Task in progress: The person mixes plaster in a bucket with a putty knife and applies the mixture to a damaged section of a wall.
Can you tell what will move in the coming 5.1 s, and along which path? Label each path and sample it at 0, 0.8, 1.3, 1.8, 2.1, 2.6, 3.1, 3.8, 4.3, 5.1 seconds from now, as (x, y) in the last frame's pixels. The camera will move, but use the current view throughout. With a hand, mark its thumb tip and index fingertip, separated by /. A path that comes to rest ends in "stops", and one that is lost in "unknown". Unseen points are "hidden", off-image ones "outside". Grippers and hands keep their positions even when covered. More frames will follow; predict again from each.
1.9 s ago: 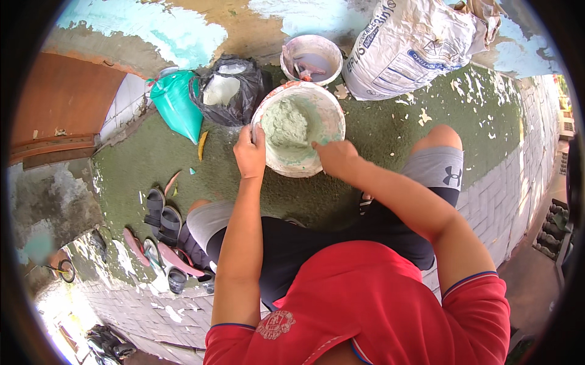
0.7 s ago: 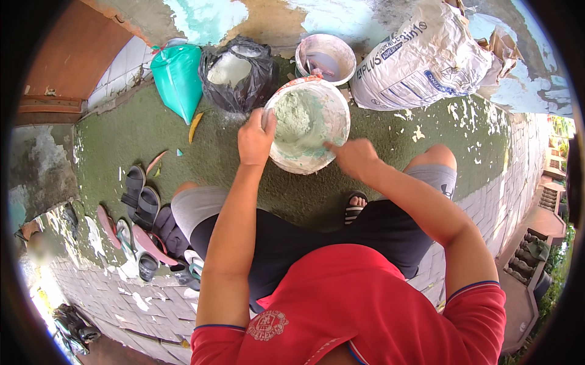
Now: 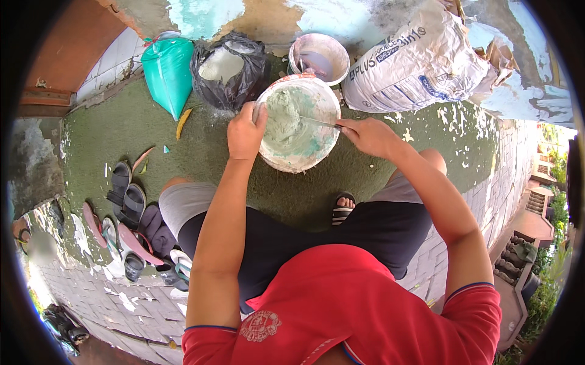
putty knife with dark handle: (327, 124) (349, 143) (327, 163) (334, 131) (298, 116) (284, 115) (279, 137) (276, 116) (284, 132) (299, 132)
left hand: (265, 107)/(257, 107) (265, 105)/(258, 104) (269, 107)/(262, 106) (266, 107)/(258, 106) (265, 107)/(258, 107) (261, 105)/(255, 108) (253, 106)/(246, 108) (252, 107)/(246, 108) (261, 106)/(254, 107) (266, 107)/(257, 108)
right hand: (347, 128)/(341, 121) (360, 150)/(357, 141) (337, 166)/(332, 169) (342, 135)/(341, 128) (303, 126)/(302, 118) (292, 123)/(292, 124) (292, 144)/(289, 141) (287, 130)/(283, 127) (294, 136)/(291, 131) (307, 136)/(308, 136)

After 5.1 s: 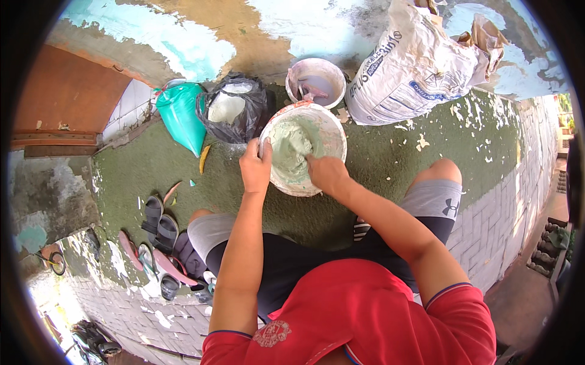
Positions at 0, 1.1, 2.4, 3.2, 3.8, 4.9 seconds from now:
white plaster mixing bucket: (303, 149) (301, 153) (86, 145) hidden hidden hidden
putty knife with dark handle: (306, 157) (312, 145) (307, 355) hidden hidden hidden
left hand: (268, 140)/(262, 142) (269, 147)/(262, 146) (120, 350)/(132, 326) unknown
right hand: (314, 160)/(316, 160) (320, 151)/(321, 151) outside/(403, 350) unknown

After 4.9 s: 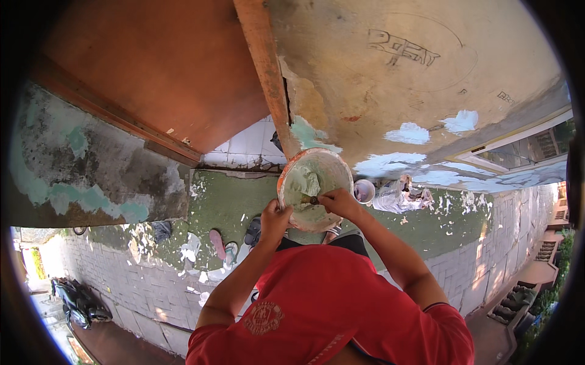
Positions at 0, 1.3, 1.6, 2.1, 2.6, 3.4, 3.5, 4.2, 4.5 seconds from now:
white plaster mixing bucket: (315, 189) (293, 183) (293, 182) (294, 177) (292, 177) (290, 180) (289, 181) (282, 188) (282, 190)
putty knife with dark handle: (312, 200) (319, 181) (321, 175) (324, 172) (325, 169) (321, 128) (321, 128) (320, 100) (318, 92)
left hand: (291, 207)/(287, 208) (269, 202)/(268, 200) (267, 202)/(267, 198) (268, 201)/(268, 195) (267, 202)/(267, 197) (266, 208)/(265, 202) (267, 209)/(265, 203) (262, 216)/(261, 211) (262, 218)/(260, 212)
right hand: (321, 197)/(322, 204) (339, 193)/(337, 184) (337, 188)/(338, 178) (341, 185)/(343, 174) (342, 182)/(344, 172) (337, 142)/(340, 139) (337, 140)/(339, 137) (337, 105)/(337, 109) (337, 96)/(339, 103)

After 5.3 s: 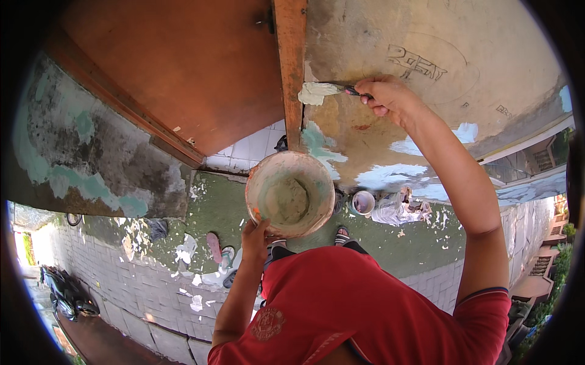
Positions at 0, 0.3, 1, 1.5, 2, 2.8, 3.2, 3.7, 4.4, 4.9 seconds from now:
putty knife with dark handle: (338, 89) (340, 92) (333, 99) (340, 118) (335, 130) (334, 118) (340, 125) (329, 116) (332, 117) (328, 111)
right hand: (357, 89)/(354, 90) (360, 96)/(357, 95) (353, 105)/(355, 101) (358, 125)/(360, 121) (352, 137)/(353, 133) (348, 122)/(348, 125) (355, 130)/(357, 133) (342, 124)/(345, 123) (345, 123)/(348, 124) (342, 111)/(344, 111)

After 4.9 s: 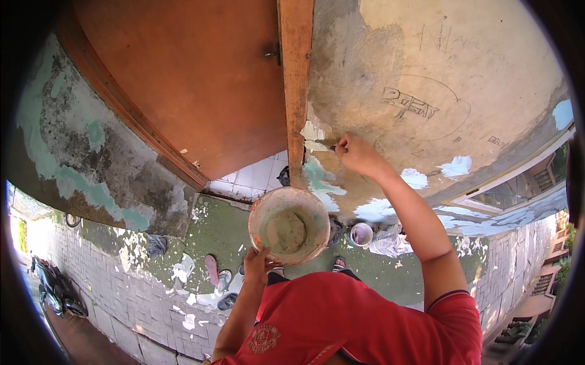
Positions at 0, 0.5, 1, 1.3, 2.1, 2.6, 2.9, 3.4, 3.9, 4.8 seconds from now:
putty knife with dark handle: (327, 148) (330, 143) (323, 151) (324, 150) (318, 155) (324, 148) (321, 134) (331, 148) (327, 146) (326, 147)
right hand: (340, 148)/(343, 147) (336, 141)/(336, 144) (332, 162)/(333, 159) (332, 161)/(334, 159) (321, 175)/(324, 171) (332, 160)/(333, 157) (328, 135)/(328, 137) (348, 155)/(343, 152) (341, 155)/(337, 151) (339, 156)/(335, 152)

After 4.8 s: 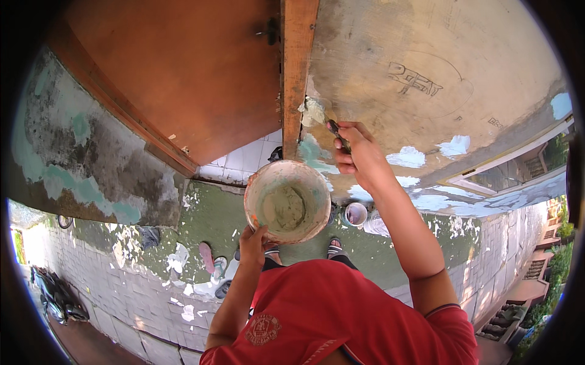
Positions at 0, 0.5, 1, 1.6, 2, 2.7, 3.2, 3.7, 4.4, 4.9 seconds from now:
putty knife with dark handle: (328, 121) (332, 125) (336, 113) (331, 113) (330, 103) (337, 115) (340, 114) (349, 121) (341, 121) (341, 110)
right hand: (343, 130)/(337, 127) (352, 135)/(345, 132) (359, 115)/(353, 116) (348, 111)/(349, 112) (358, 113)/(353, 108) (358, 122)/(354, 120) (360, 121)/(357, 122) (372, 128)/(370, 130) (367, 135)/(355, 122) (368, 133)/(356, 114)

